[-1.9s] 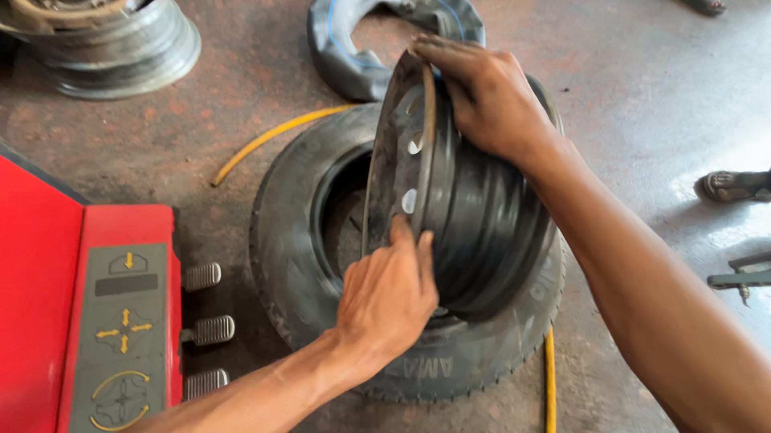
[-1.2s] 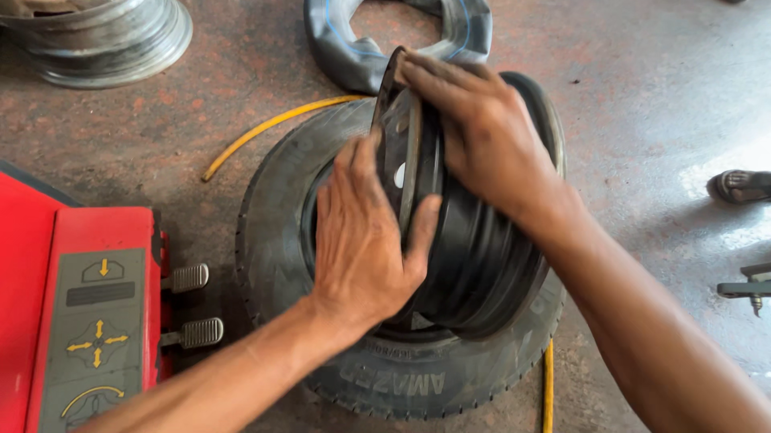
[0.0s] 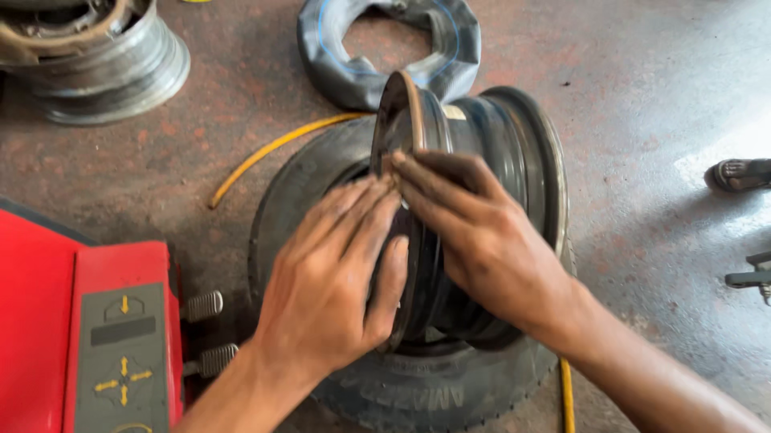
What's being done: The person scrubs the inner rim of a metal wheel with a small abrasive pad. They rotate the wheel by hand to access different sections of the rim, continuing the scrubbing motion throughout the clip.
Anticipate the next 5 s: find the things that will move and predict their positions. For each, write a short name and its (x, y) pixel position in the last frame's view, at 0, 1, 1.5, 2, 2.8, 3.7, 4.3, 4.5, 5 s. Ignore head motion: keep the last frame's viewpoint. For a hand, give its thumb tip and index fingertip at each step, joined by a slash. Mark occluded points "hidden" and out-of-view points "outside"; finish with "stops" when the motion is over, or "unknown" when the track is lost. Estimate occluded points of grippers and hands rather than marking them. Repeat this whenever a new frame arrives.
small brown abrasive pad: (393, 168) (412, 156) (415, 132) (417, 109) (407, 150) (418, 130) (417, 151) (413, 159) (415, 102)
left hand: (399, 241)/(391, 184) (384, 180)/(404, 150) (384, 150)/(406, 120) (390, 121)/(412, 95) (380, 180)/(398, 141) (385, 165)/(406, 124) (384, 188)/(404, 149) (385, 191)/(405, 153) (385, 116)/(401, 92)
right hand: (448, 202)/(397, 155) (456, 184)/(416, 137) (454, 169)/(421, 114) (448, 160)/(422, 116) (452, 193)/(413, 146) (449, 172)/(421, 125) (444, 204)/(416, 157) (442, 197)/(418, 152) (439, 144)/(420, 111)

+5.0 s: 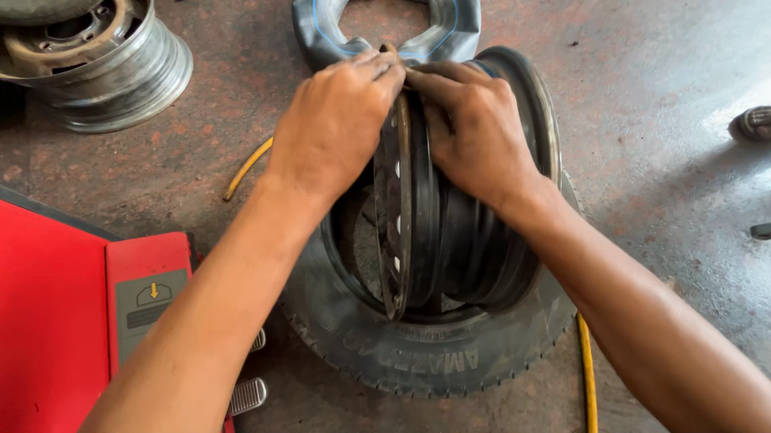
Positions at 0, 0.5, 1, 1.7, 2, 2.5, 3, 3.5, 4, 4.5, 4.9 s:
black steel wheel rim: (464, 186) (467, 190) (469, 187) (464, 173) (460, 174) (462, 203) (461, 194) (458, 210) (456, 205) (465, 194) (459, 202)
small brown abrasive pad: (405, 76) (407, 112) (404, 93) (399, 149) (398, 135) (398, 91) (400, 119) (404, 132) (399, 103) (401, 133) (412, 106)
left hand: (376, 92)/(391, 68) (384, 125)/(398, 98) (370, 114)/(395, 83) (382, 186)/(396, 152) (378, 180)/(394, 141) (371, 128)/(390, 88) (362, 169)/(386, 112) (372, 171)/(392, 125) (370, 145)/(390, 102) (382, 175)/(396, 131) (390, 147)/(403, 105)
right hand: (431, 116)/(409, 84) (431, 136)/(411, 101) (428, 122)/(409, 88) (436, 173)/(406, 137) (439, 168)/(408, 126) (432, 139)/(404, 94) (438, 161)/(408, 117) (438, 173)/(410, 132) (432, 152)/(408, 115) (441, 162)/(406, 116) (447, 163)/(418, 114)

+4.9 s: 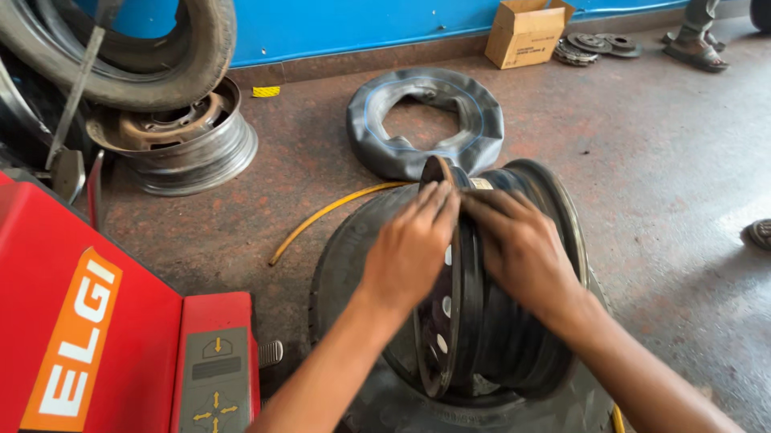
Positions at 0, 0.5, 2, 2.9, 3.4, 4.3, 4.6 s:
black steel wheel rim: (499, 279) (501, 273) (493, 273) (490, 264) (489, 254) (491, 260) (496, 266)
small brown abrasive pad: (459, 195) (454, 219) (450, 180) (440, 193) (447, 245) (445, 180) (445, 174)
left hand: (437, 226)/(450, 192) (438, 250)/(452, 217) (420, 198)/(443, 170) (416, 230)/(432, 195) (432, 276)/(445, 244) (421, 203)/(437, 170) (421, 193)/(435, 167)
right hand: (488, 243)/(465, 202) (492, 256)/(462, 214) (477, 219)/(455, 189) (475, 245)/(450, 207) (483, 278)/(451, 238) (467, 225)/(451, 197) (461, 205)/(448, 181)

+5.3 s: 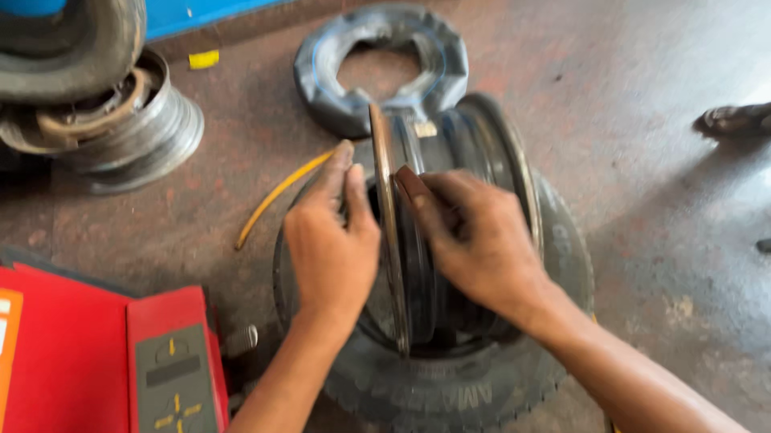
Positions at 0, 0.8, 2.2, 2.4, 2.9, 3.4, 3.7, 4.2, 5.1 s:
black steel wheel rim: (457, 225) (450, 227) (457, 195) (459, 207) (464, 205) (436, 206) (431, 207) (438, 210) (447, 214)
small brown abrasive pad: (411, 184) (386, 127) (520, 58) (501, 87) (495, 58) (491, 118) (490, 124) (374, 172) (386, 143)
left hand: (354, 167)/(347, 141) (375, 202)/(373, 171) (401, 167)/(411, 222) (400, 165)/(417, 206) (417, 134)/(408, 162) (382, 187)/(385, 208) (388, 203)/(391, 216) (370, 211)/(378, 170) (366, 171)/(380, 141)
right hand: (419, 201)/(417, 184) (378, 128)/(394, 126) (520, 83)/(529, 64) (509, 101)/(507, 92) (508, 66)/(498, 69) (497, 135)/(499, 123) (498, 145)/(505, 137) (423, 205)/(384, 164) (415, 172)/(388, 143)

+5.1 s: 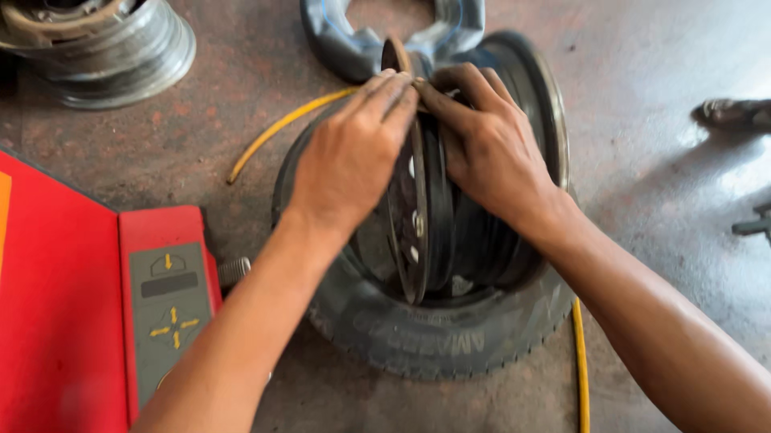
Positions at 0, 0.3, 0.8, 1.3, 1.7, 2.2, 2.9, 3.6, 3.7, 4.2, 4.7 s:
black steel wheel rim: (473, 168) (481, 159) (474, 153) (476, 167) (473, 146) (475, 165) (479, 161) (475, 138) (477, 133) (473, 147) (471, 144)
small brown abrasive pad: (417, 87) (407, 74) (409, 137) (404, 87) (413, 127) (399, 80) (415, 130) (414, 173) (414, 128) (407, 119) (405, 119)
left hand: (390, 117)/(408, 86) (369, 116)/(396, 77) (385, 170)/(408, 137) (370, 117)/(399, 80) (393, 153)/(411, 121) (366, 120)/(390, 78) (394, 161)/(410, 129) (406, 212)/(419, 179) (393, 182)/(405, 152) (380, 172)/(398, 130) (385, 170)/(398, 136)
right hand: (444, 122)/(421, 86) (441, 119)/(411, 72) (447, 168)/(406, 125) (440, 123)/(412, 84) (451, 155)/(417, 117) (440, 110)/(407, 73) (459, 173)/(424, 125) (446, 199)/(411, 164) (455, 167)/(419, 124) (450, 159)/(412, 114) (457, 162)/(413, 114)

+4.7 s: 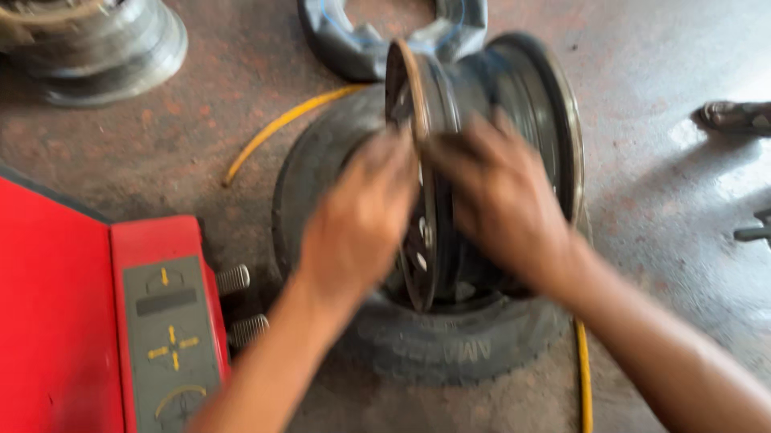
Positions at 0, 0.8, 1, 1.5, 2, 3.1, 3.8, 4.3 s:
black steel wheel rim: (482, 168) (481, 182) (491, 188) (482, 171) (483, 173) (491, 196) (497, 193) (474, 161)
small brown abrasive pad: (417, 142) (410, 122) (419, 103) (420, 192) (419, 178) (485, 90) (572, 225) (575, 55)
left hand: (396, 192)/(409, 158) (386, 164)/(401, 138) (390, 140)/(404, 119) (399, 212)/(411, 181) (394, 196)/(410, 165) (478, 147)/(424, 115) (431, 322)/(417, 310) (434, 199)/(435, 211)
right hand: (467, 185)/(426, 138) (457, 162)/(426, 115) (451, 129)/(424, 89) (453, 218)/(423, 178) (454, 199)/(427, 159) (517, 92)/(498, 68) (592, 213)/(588, 185) (576, 54)/(575, 55)

